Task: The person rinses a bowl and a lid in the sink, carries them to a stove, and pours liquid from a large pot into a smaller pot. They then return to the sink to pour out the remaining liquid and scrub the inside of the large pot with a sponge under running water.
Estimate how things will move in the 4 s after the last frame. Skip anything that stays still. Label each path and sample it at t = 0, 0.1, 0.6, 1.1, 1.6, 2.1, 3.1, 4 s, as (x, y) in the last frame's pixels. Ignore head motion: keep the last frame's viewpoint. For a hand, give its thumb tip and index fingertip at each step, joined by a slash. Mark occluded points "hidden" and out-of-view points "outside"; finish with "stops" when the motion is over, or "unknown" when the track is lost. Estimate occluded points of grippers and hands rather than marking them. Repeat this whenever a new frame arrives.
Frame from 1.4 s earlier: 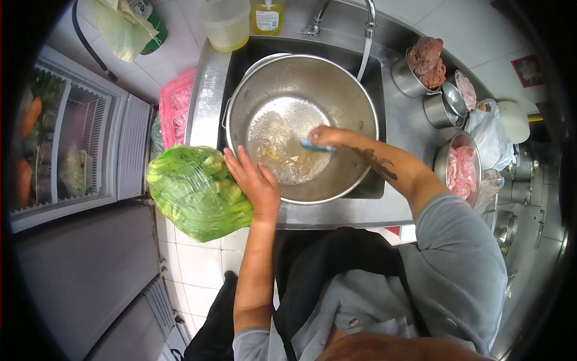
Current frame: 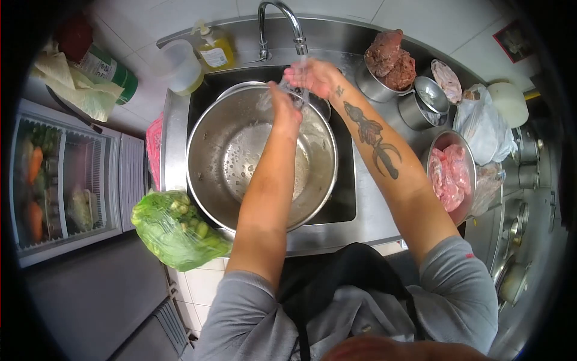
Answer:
left hand: (277, 80)/(284, 84) (295, 82)/(285, 87) (279, 92)/(270, 83) (330, 139)/(325, 130) (292, 113)/(289, 88) (278, 103)/(279, 104) (304, 104)/(295, 110) (247, 104)/(259, 101)
right hand: (295, 65)/(286, 70) (300, 65)/(291, 69) (289, 67)/(284, 71) (309, 86)/(306, 91) (288, 71)/(282, 77) (296, 63)/(286, 69) (285, 82)/(284, 91) (307, 60)/(298, 67)

